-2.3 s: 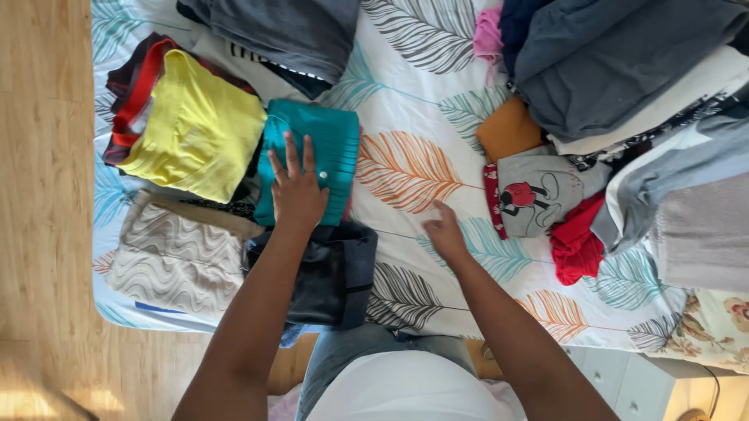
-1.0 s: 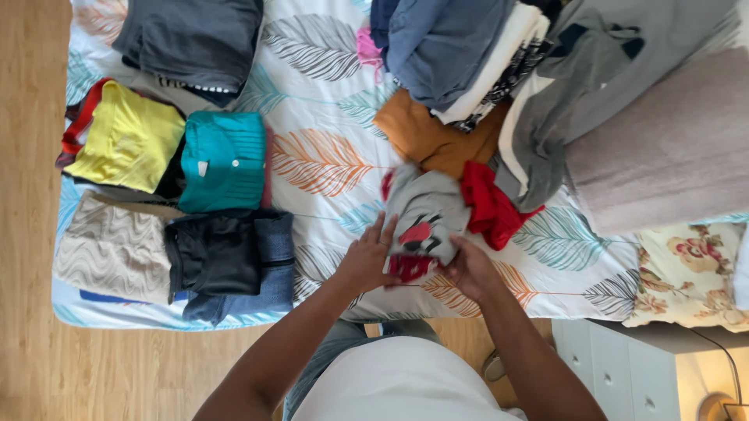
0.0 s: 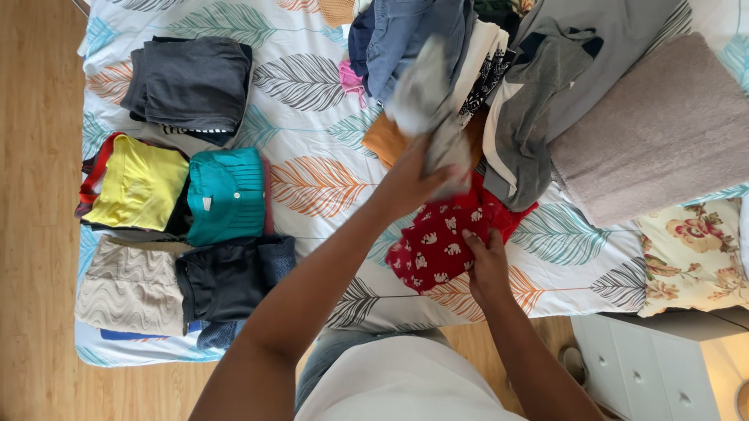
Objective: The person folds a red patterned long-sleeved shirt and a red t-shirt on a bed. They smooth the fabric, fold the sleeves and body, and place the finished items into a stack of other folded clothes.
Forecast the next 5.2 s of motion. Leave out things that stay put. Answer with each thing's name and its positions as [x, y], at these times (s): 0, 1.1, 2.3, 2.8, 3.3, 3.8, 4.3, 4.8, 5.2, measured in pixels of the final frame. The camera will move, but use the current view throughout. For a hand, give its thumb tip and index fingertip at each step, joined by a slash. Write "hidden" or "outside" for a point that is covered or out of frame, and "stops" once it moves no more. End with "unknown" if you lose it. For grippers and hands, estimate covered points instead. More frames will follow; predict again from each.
red patterned long-sleeved shirt: [435, 246] [400, 228] [397, 202] [391, 217] [384, 206] [383, 196] [380, 187] [405, 221] [376, 218]
grey Mickey Mouse shirt: [428, 105] [424, 78] stops
left hand: [461, 167]/[438, 131] [389, 226]/[389, 217] [407, 237]/[411, 216] [371, 265]/[370, 221] [414, 255]/[423, 213] [425, 239]/[431, 211] [413, 221]/[410, 211] [386, 177]/[389, 168] [318, 170]/[307, 173]
right hand: [466, 229]/[475, 229] [432, 220]/[438, 228] [429, 227]/[436, 188] [451, 244]/[438, 226] [429, 247]/[424, 232] [412, 242]/[412, 222] [426, 232]/[412, 221] [439, 236]/[442, 218] [482, 243]/[475, 241]

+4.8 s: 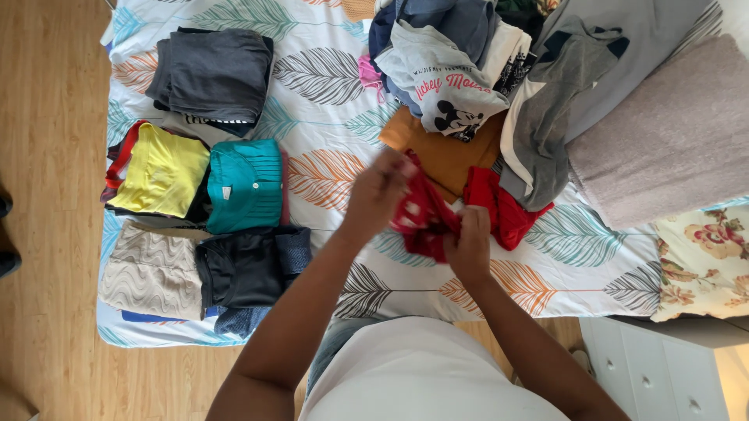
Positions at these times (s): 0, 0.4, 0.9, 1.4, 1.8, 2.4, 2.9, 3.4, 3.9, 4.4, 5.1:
red patterned long-sleeved shirt: [424, 214] [392, 213] [446, 133] [415, 223] [423, 215] [417, 173] [391, 257] [406, 213] [406, 220] [406, 222] [418, 199]
left hand: [403, 174]/[407, 165] [338, 165]/[327, 167] [238, 40]/[232, 42] [304, 267]/[304, 257] [282, 140]/[281, 135] [275, 237]/[286, 209] [295, 321]/[300, 308] [319, 205]/[296, 179] [340, 261]/[333, 246] [340, 252]/[326, 246] [294, 178]/[293, 186]
right hand: [452, 236]/[456, 218] [494, 245]/[487, 243] [676, 138]/[672, 128] [503, 309]/[513, 282] [539, 266]/[542, 243] [621, 265]/[604, 251] [548, 347]/[542, 346] [513, 227]/[527, 209] [461, 284]/[464, 269] [474, 280]/[483, 278] [550, 221]/[552, 226]

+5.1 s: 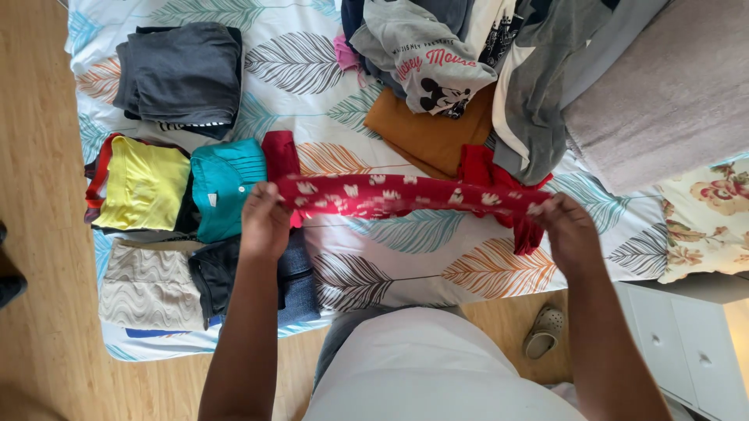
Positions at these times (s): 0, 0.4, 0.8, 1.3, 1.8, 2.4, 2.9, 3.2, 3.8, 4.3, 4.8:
red patterned long-sleeved shirt: [404, 195] [446, 190] [438, 227] [457, 126] [414, 218] [417, 231] [392, 225] [376, 255] [382, 231] [401, 213] [399, 217]
left hand: [270, 188]/[271, 196] [247, 163]/[237, 166] [285, 227]/[277, 223] [242, 110]/[228, 111] [320, 265]/[319, 261] [344, 268]/[339, 261] [339, 259]/[332, 246] [331, 269]/[322, 255] [313, 230]/[320, 215] [320, 203]/[316, 181] [315, 209]/[324, 202]
right hand: [550, 204]/[551, 210] [651, 187]/[654, 195] [606, 232]/[604, 233] [711, 113]/[702, 119] [525, 264]/[525, 271] [499, 284]/[505, 278] [422, 190]/[413, 178] [398, 237]/[390, 236] [452, 193]/[455, 181] [481, 189]/[487, 173] [479, 204]/[474, 195]

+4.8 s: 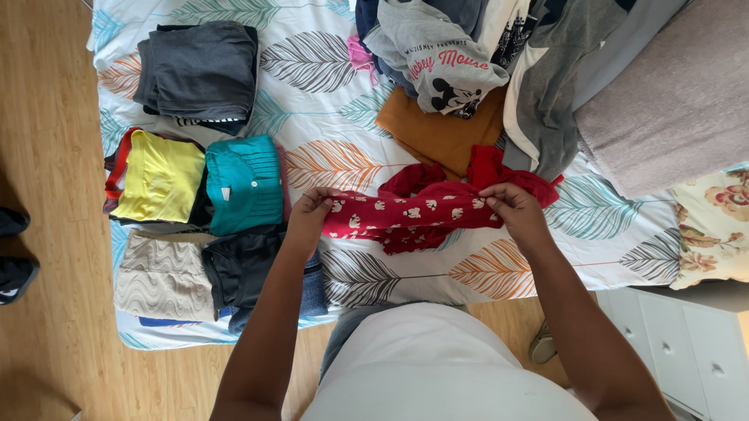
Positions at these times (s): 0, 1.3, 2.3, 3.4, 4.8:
red patterned long-sleeved shirt: [410, 213] [397, 210] [391, 211] [388, 226] [396, 245]
left hand: [327, 202]/[336, 195] [354, 259]/[358, 248] [356, 274]/[360, 257] [352, 288]/[356, 274] [373, 320]/[357, 295]
right hand: [489, 203]/[485, 193] [474, 252]/[466, 247] [473, 248]/[461, 244] [460, 278]/[461, 249] [453, 298]/[460, 256]

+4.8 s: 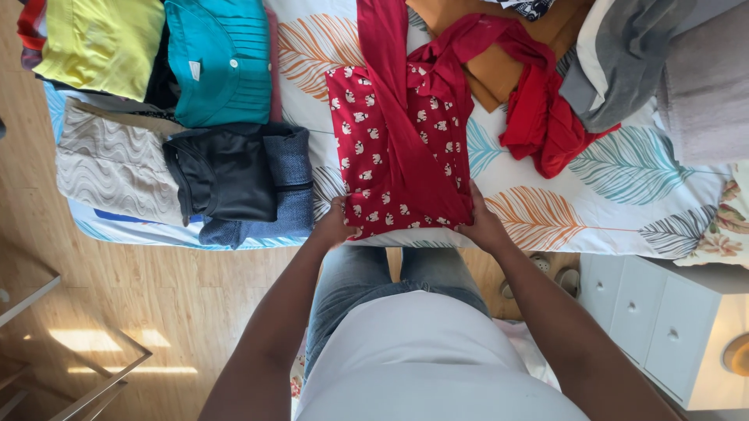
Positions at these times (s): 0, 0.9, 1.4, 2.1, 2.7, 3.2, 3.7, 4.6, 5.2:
red patterned long-sleeved shirt: [401, 152] [406, 134] outside [412, 136] [414, 129] [409, 135] [419, 134] [423, 135] [428, 139]
left hand: [361, 231]/[347, 201] [331, 129]/[325, 121] outside [350, 199]/[356, 170] [357, 183]/[357, 153] [407, 131]/[382, 117] [401, 69]/[406, 79] [250, 34]/[226, 15] [191, 113]/[206, 81]
right hand: [454, 223]/[472, 178] [478, 173]/[494, 131] outside [479, 190]/[472, 186] [468, 191]/[468, 166] [438, 204]/[432, 174] [442, 204]/[436, 178] [443, 207]/[437, 180] [441, 199]/[438, 173]

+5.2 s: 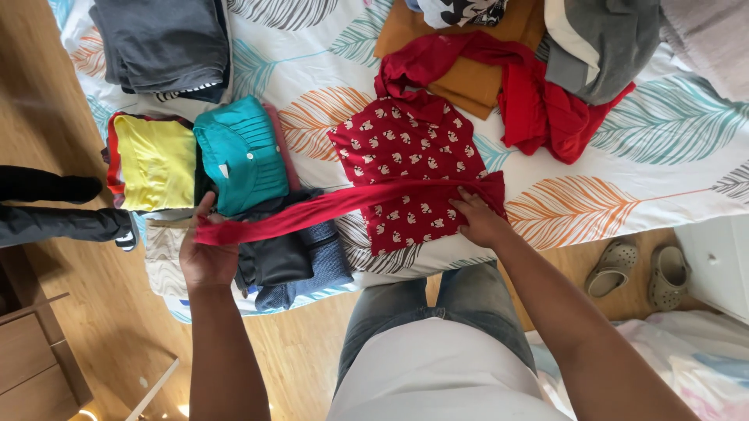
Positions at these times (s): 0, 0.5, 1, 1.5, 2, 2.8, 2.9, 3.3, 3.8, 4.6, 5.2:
red patterned long-sleeved shirt: [415, 175] [412, 173] [412, 173] [412, 174] [416, 167] [417, 170] [417, 172] [417, 171] [418, 172] [415, 195] [417, 195]
left hand: [199, 225]/[208, 196] [224, 273]/[231, 251] [219, 280]/[206, 271] [247, 269]/[249, 250] [438, 224]/[446, 212] [383, 228]/[361, 202] [382, 229]/[359, 209] [375, 212]/[368, 205] [373, 209]/[357, 203] [381, 235]/[361, 230] [351, 175]/[345, 172]
right hand: [459, 224]/[450, 199] [459, 219]/[467, 179] [474, 216]/[470, 194] [473, 233]/[468, 214] [434, 257]/[427, 218] [487, 212]/[493, 205] [488, 212]/[493, 206] [490, 225]/[479, 199] [491, 227]/[518, 194] [483, 223]/[502, 200] [433, 136]/[452, 128]

